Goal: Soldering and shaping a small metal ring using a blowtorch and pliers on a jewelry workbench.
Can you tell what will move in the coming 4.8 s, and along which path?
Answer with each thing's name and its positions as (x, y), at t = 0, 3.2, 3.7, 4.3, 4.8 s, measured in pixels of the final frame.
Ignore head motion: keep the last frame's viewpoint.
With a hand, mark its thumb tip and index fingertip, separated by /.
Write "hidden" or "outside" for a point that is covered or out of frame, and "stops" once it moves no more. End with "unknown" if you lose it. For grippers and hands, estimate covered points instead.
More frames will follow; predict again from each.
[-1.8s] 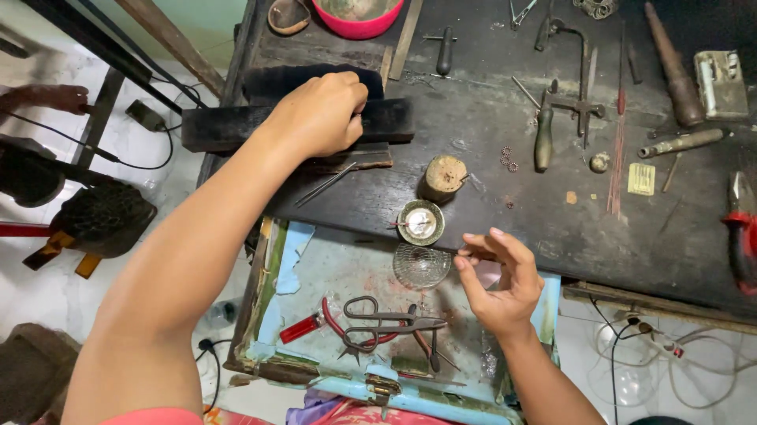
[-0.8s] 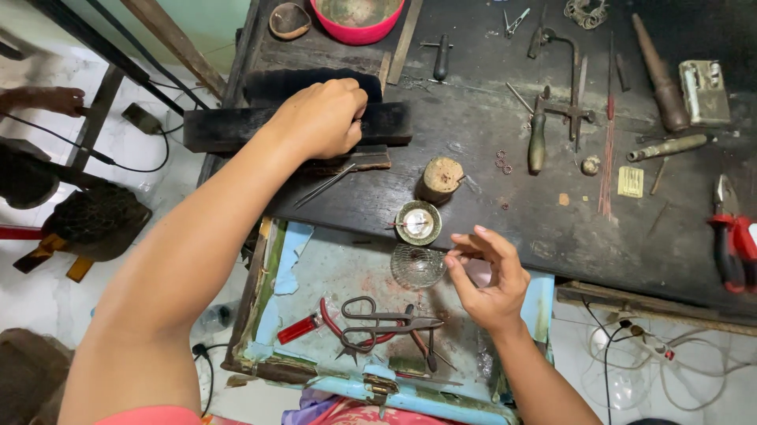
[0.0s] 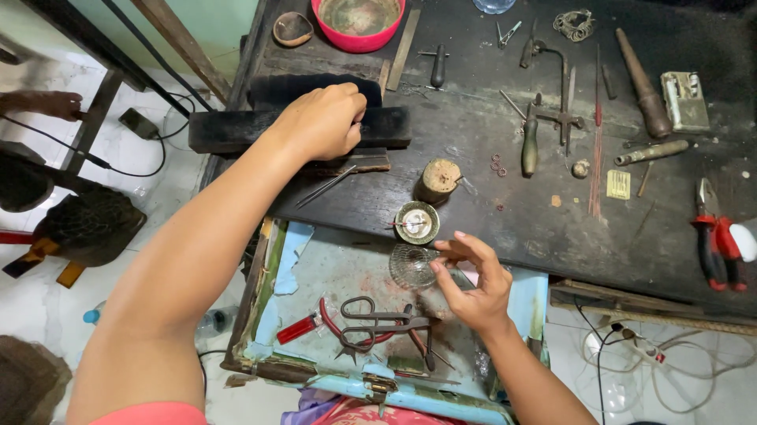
long metal blowtorch: hidden hidden (60, 87) (171, 229) (409, 218)
left hand: (355, 128)/(350, 123) (159, 109)/(170, 111) (97, 152)/(115, 156) (274, 285)/(288, 279) (341, 249)/(326, 240)
right hand: (434, 260)/(456, 233) (546, 373)/(548, 361) (418, 322)/(416, 323) (306, 306)/(307, 311) (387, 291)/(368, 283)

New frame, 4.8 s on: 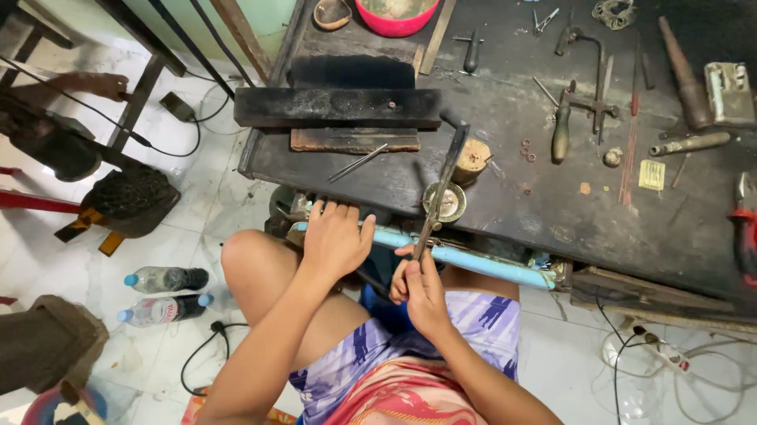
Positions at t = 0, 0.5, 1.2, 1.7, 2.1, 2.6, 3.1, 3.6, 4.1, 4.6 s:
long metal blowtorch: (440, 189) (459, 193) (484, 187) (491, 195) (494, 196) (493, 195) (419, 197) (421, 205) (425, 200) (379, 179)
red lighter: hidden (357, 222) (362, 259) (359, 261) (356, 263) (358, 263) (353, 210) (400, 168) (402, 177) hidden
left hand: (371, 218)/(356, 209) (368, 221)/(368, 216) (392, 261)/(382, 256) (390, 260)/(379, 256) (389, 258)/(380, 256) (393, 261)/(382, 259) (339, 182)/(365, 205) (398, 153)/(411, 171) (396, 158)/(411, 187) (378, 224)/(378, 209)
right hand: (414, 258)/(396, 250) (426, 246)/(406, 231) (423, 227)/(412, 221) (427, 230)/(415, 224) (424, 233)/(411, 229) (422, 234)/(410, 231) (403, 263)/(417, 226) (406, 275)/(426, 236) (407, 263)/(432, 219) (376, 247)/(387, 202)

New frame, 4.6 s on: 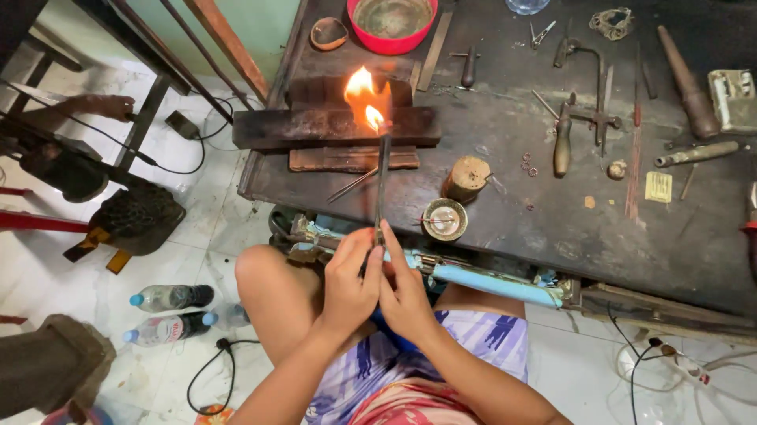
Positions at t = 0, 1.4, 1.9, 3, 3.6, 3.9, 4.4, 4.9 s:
long metal blowtorch: (380, 201) (340, 199) (350, 184) (365, 189) (350, 184) (361, 183) (352, 188) (359, 188)
left hand: (379, 247)/(379, 231) (330, 247)/(328, 218) (337, 236)/(336, 207) (350, 242)/(346, 213) (344, 239)/(338, 212) (352, 238)/(347, 211) stops
right hand: (378, 269)/(389, 224) (438, 267)/(435, 270) (435, 270)/(432, 267) (436, 267)/(435, 263) (429, 273)/(428, 267) (349, 333)/(348, 319) (346, 327)/(346, 313) (349, 327)/(352, 322)

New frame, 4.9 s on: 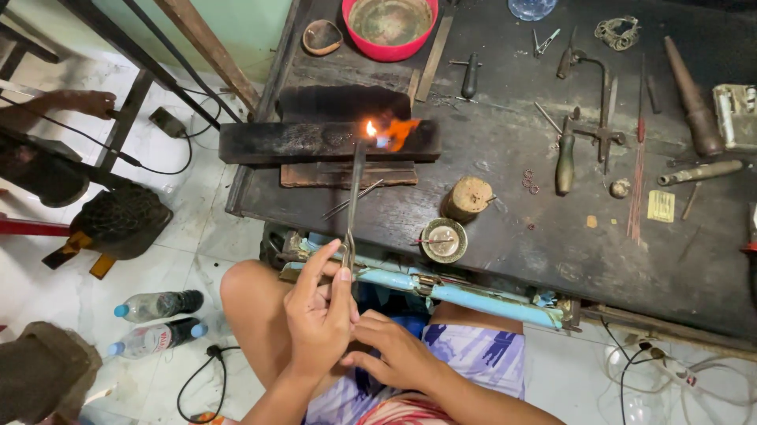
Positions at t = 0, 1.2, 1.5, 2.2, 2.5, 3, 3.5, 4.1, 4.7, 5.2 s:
light blue wooden drawer: (423, 284) (423, 284) (423, 284) (423, 284) (423, 284) (423, 284) (423, 284) (423, 284) (419, 301) (415, 309)
right hand: (342, 359)/(345, 351) (460, 281)/(463, 292) (462, 280)/(463, 292) (462, 280)/(463, 294) (461, 279)/(463, 293) (461, 280)/(461, 292) (461, 279)/(462, 293) (453, 281)/(456, 291) (428, 320)/(433, 299) (435, 331)/(440, 302)

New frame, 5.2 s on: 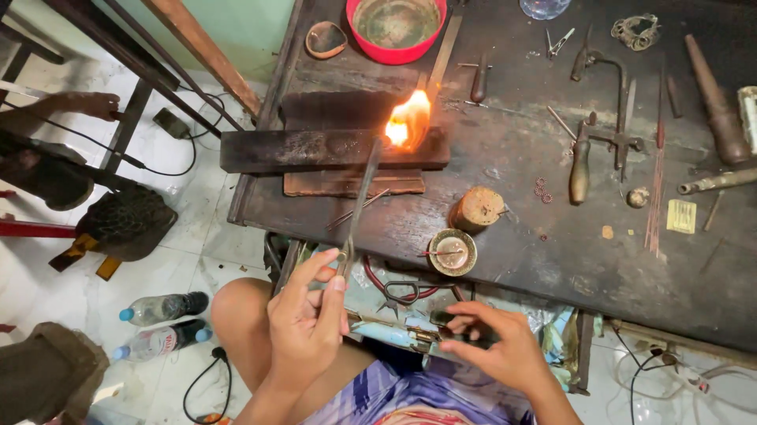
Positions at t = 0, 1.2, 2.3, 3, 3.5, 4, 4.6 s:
long metal blowtorch: (356, 216) (366, 230) (342, 220) (350, 221) (375, 223) (317, 219) (325, 217)
left hand: (337, 284)/(334, 254) (345, 287)/(344, 257) (331, 284)/(325, 254) (335, 285)/(330, 257) (351, 285)/(353, 258) (308, 272)/(300, 244) (314, 273)/(307, 243)
right hand: (443, 344)/(449, 313) (498, 280)/(503, 289) stops

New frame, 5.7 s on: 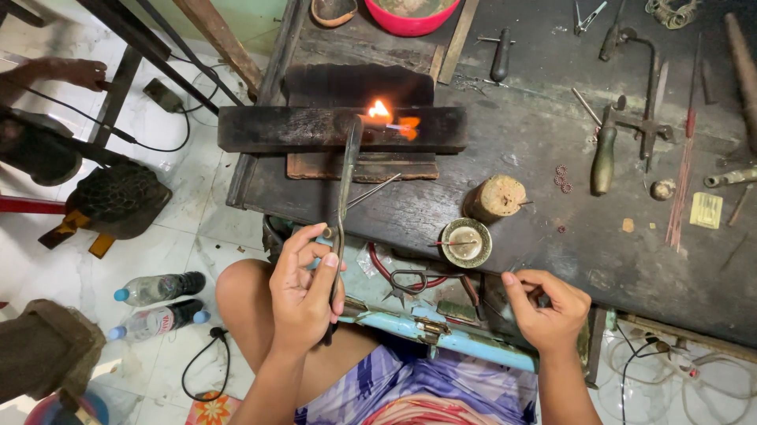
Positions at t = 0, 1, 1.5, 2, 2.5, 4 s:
long metal blowtorch: (342, 203) (410, 228) (414, 228) (414, 228) (381, 221) (116, 74)
left hand: (331, 257)/(324, 229) (379, 279)/(396, 256) (389, 281)/(408, 256) (389, 279)/(408, 256) (367, 269)/(365, 245) (120, 124)/(92, 89)
right hand: (510, 272)/(515, 284) (510, 274)/(514, 282) (510, 274)/(515, 285) (509, 274)/(516, 286) (509, 273)/(515, 284) (420, 354)/(432, 337)

